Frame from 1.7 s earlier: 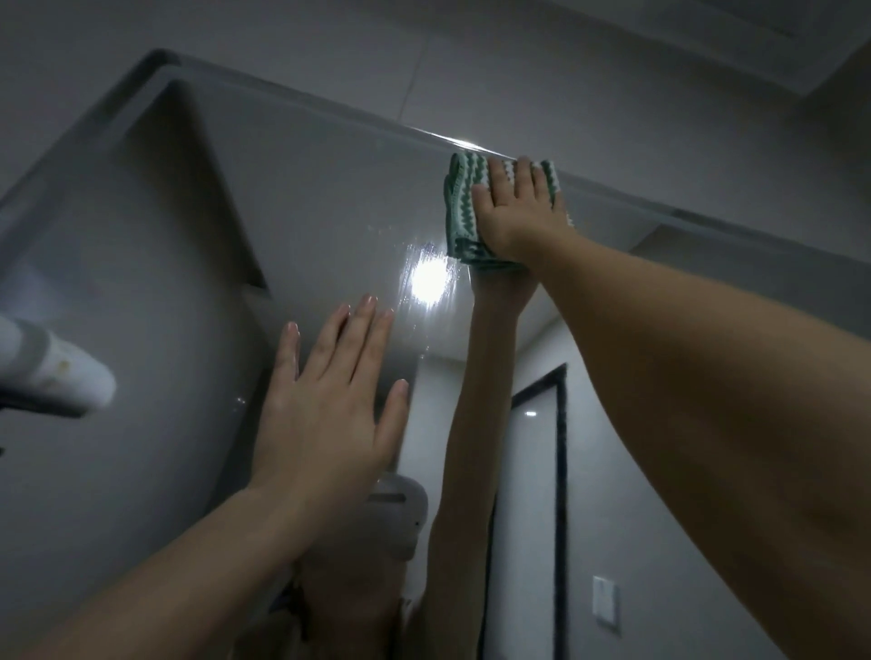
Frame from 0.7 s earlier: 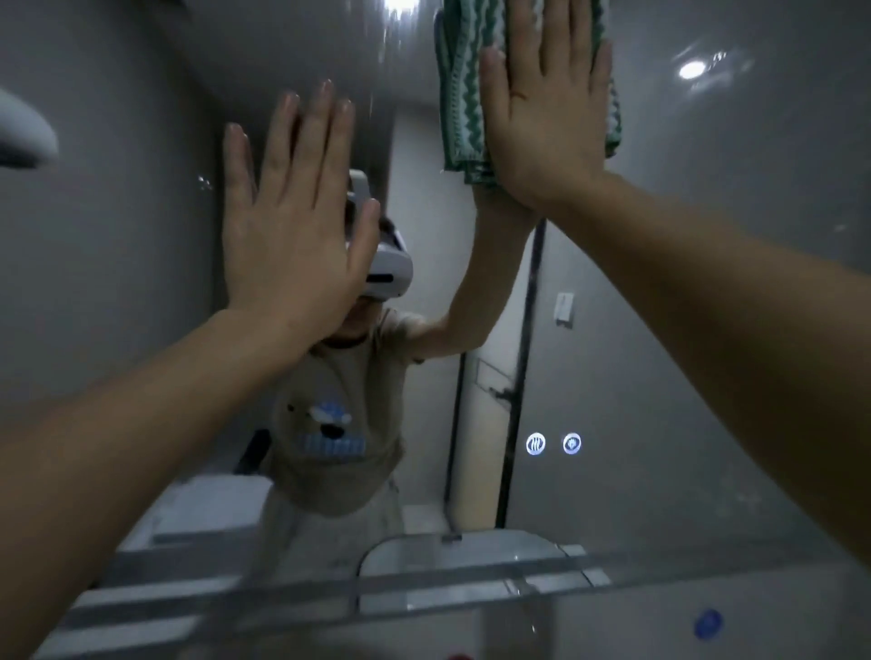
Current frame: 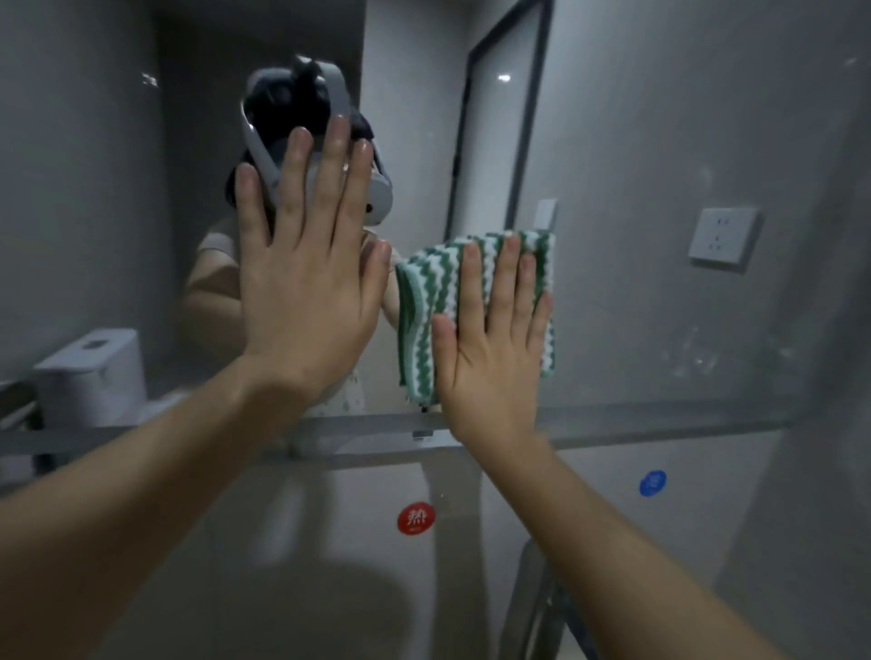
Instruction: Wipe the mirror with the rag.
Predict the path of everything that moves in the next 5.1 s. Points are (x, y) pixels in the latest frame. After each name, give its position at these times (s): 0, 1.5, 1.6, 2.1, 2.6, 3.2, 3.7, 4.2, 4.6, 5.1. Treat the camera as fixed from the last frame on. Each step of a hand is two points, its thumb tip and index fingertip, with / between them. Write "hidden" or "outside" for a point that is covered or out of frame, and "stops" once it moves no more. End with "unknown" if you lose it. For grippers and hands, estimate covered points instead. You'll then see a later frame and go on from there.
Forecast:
green and white zigzag rag: (476, 316) (613, 158) (635, 109) outside outside outside outside outside outside (747, 104)
left hand: (383, 231)/(356, 133) (481, 111)/(456, 8) (497, 69)/outside outside outside outside outside outside outside (673, 141)/(677, 60)
right hand: (447, 306)/(481, 245) (590, 135)/(614, 76) (611, 81)/(642, 21) outside outside outside outside outside outside (722, 94)/(763, 24)

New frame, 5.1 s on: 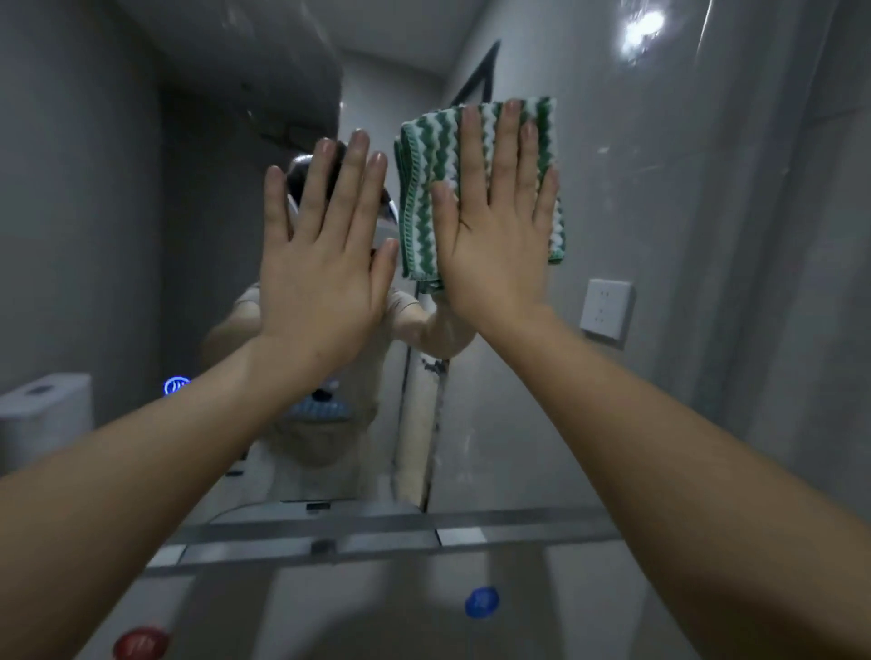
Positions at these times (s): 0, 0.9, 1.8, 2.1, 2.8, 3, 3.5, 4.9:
green and white zigzag rag: (480, 191) (452, 441) (427, 526) (401, 481) (391, 147) (399, 36) outside outside
left hand: (387, 230)/(368, 150) (376, 419)/(369, 355) (331, 526)/(323, 459) (321, 495)/(311, 426) (299, 152)/(264, 55) (293, 45)/outside outside outside
right hand: (444, 181)/(478, 113) (416, 438)/(444, 380) (392, 522)/(421, 471) (364, 470)/(395, 415) (341, 134)/(371, 58) (346, 10)/outside outside outside

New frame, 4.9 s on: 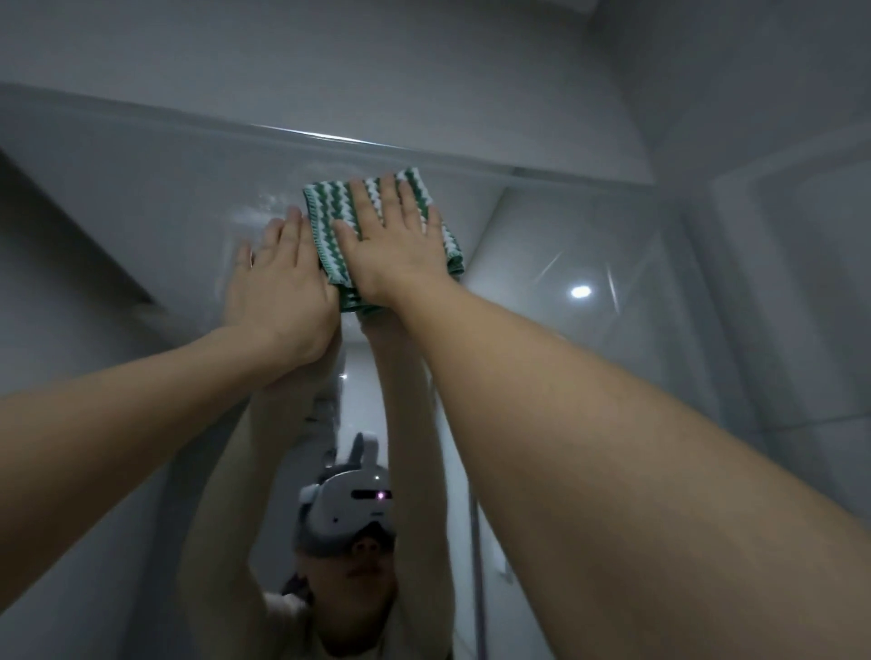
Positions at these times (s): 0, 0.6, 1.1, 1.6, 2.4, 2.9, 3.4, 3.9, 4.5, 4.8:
green and white zigzag rag: (381, 238) (496, 267) (547, 416) outside outside outside outside outside (590, 462) (553, 342)
left hand: (325, 260)/(304, 204) (446, 290)/(425, 238) (463, 445)/(434, 378) outside/(441, 594) outside outside outside outside (491, 515)/(460, 441) (482, 361)/(452, 306)
right hand: (343, 216)/(360, 175) (467, 248)/(481, 207) (514, 406)/(531, 346) outside/(573, 586) outside outside outside outside (550, 443)/(569, 379) (518, 324)/(533, 273)

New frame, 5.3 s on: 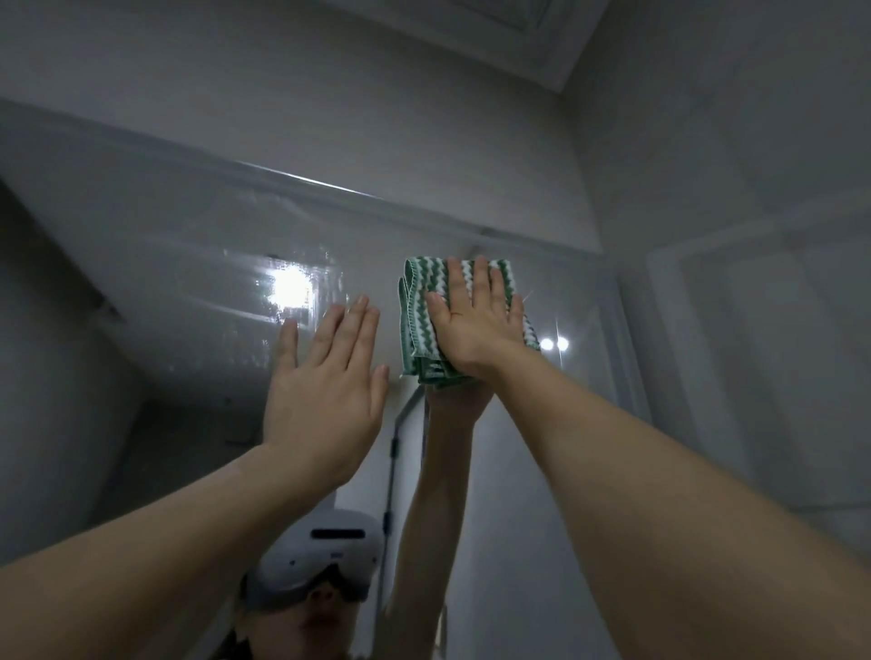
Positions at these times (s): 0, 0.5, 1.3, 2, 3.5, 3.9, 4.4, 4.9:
green and white zigzag rag: (465, 317) (471, 296) (480, 307) (494, 458) outside outside outside outside
left hand: (383, 354)/(370, 289) (391, 282)/(376, 233) (389, 309)/(371, 259) (376, 519)/(354, 437) outside outside outside outside
right hand: (432, 290)/(454, 253) (441, 269)/(457, 234) (453, 286)/(472, 249) (455, 445)/(483, 386) outside outside outside outside

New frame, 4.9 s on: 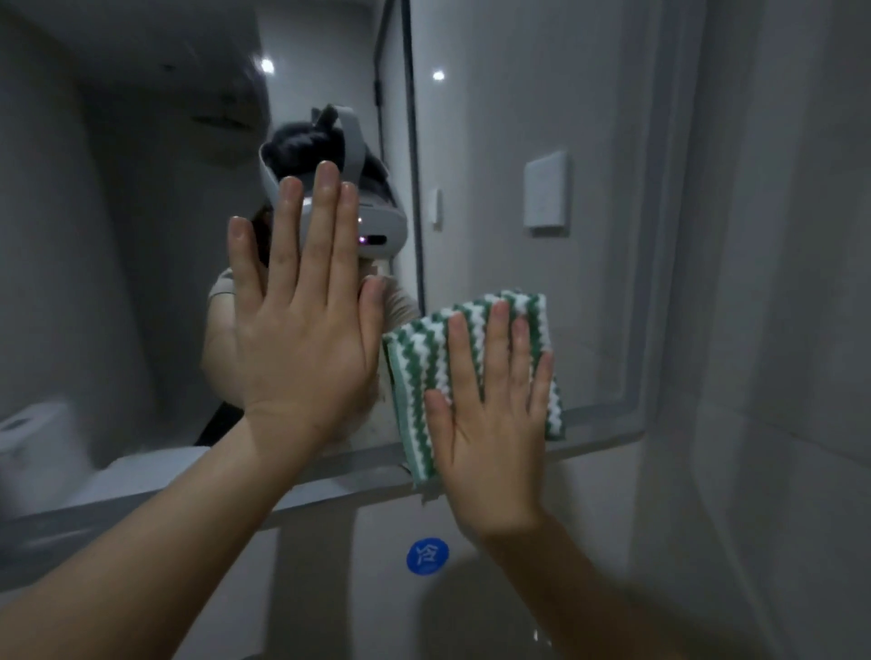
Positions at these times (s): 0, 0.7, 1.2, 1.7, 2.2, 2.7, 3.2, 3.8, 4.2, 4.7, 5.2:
green and white zigzag rag: (475, 382) (559, 405) (583, 383) (469, 349) (618, 303) (585, 275) (481, 204) (630, 204) (456, 74) (544, 29) (632, 64)
left hand: (369, 265)/(334, 179) (371, 267)/(336, 179) (373, 269)/(337, 180) (367, 270)/(335, 186) (371, 274)/(336, 186) (368, 277)/(339, 184) (332, 60)/outside (339, 56)/outside (340, 52)/outside (320, 59)/outside (332, 55)/outside
right hand: (439, 378)/(464, 308) (537, 389)/(566, 330) (584, 364)/(624, 324) (433, 337)/(456, 273) (607, 279)/(640, 226) (566, 248)/(612, 201) (436, 197)/(449, 123) (618, 171)/(667, 120) (410, 33)/outside (509, 19)/outside (619, 15)/outside

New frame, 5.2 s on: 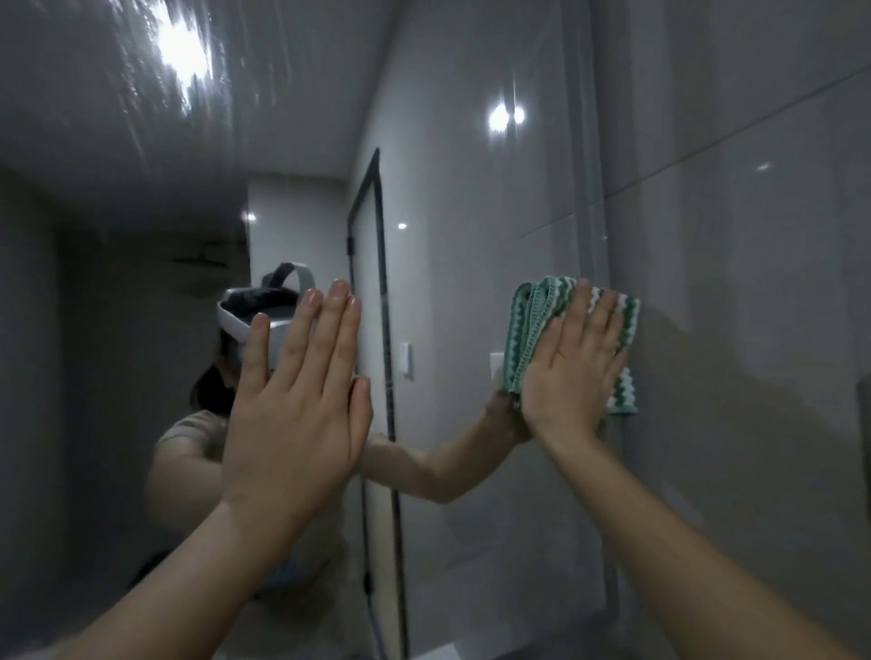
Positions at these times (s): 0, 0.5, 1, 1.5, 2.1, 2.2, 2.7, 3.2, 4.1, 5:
green and white zigzag rag: (572, 344) (423, 292) (517, 241) (558, 249) (432, 238) (447, 236) (573, 241) (406, 175) (570, 129) (484, 43)
left hand: (358, 368)/(339, 290) (356, 369)/(338, 303) (349, 212)/(320, 149) (347, 220)/(319, 145) (345, 214)/(318, 141) (345, 215)/(318, 142) (349, 218)/(323, 143) (331, 211)/(310, 146) (365, 60)/outside (349, 47)/outside
right hand: (558, 319)/(590, 279) (387, 285)/(392, 222) (500, 218)/(510, 169) (537, 227)/(569, 187) (386, 233)/(388, 171) (404, 232)/(406, 169) (549, 215)/(577, 171) (354, 160)/(380, 90) (543, 108)/(551, 58) (448, 12)/outside

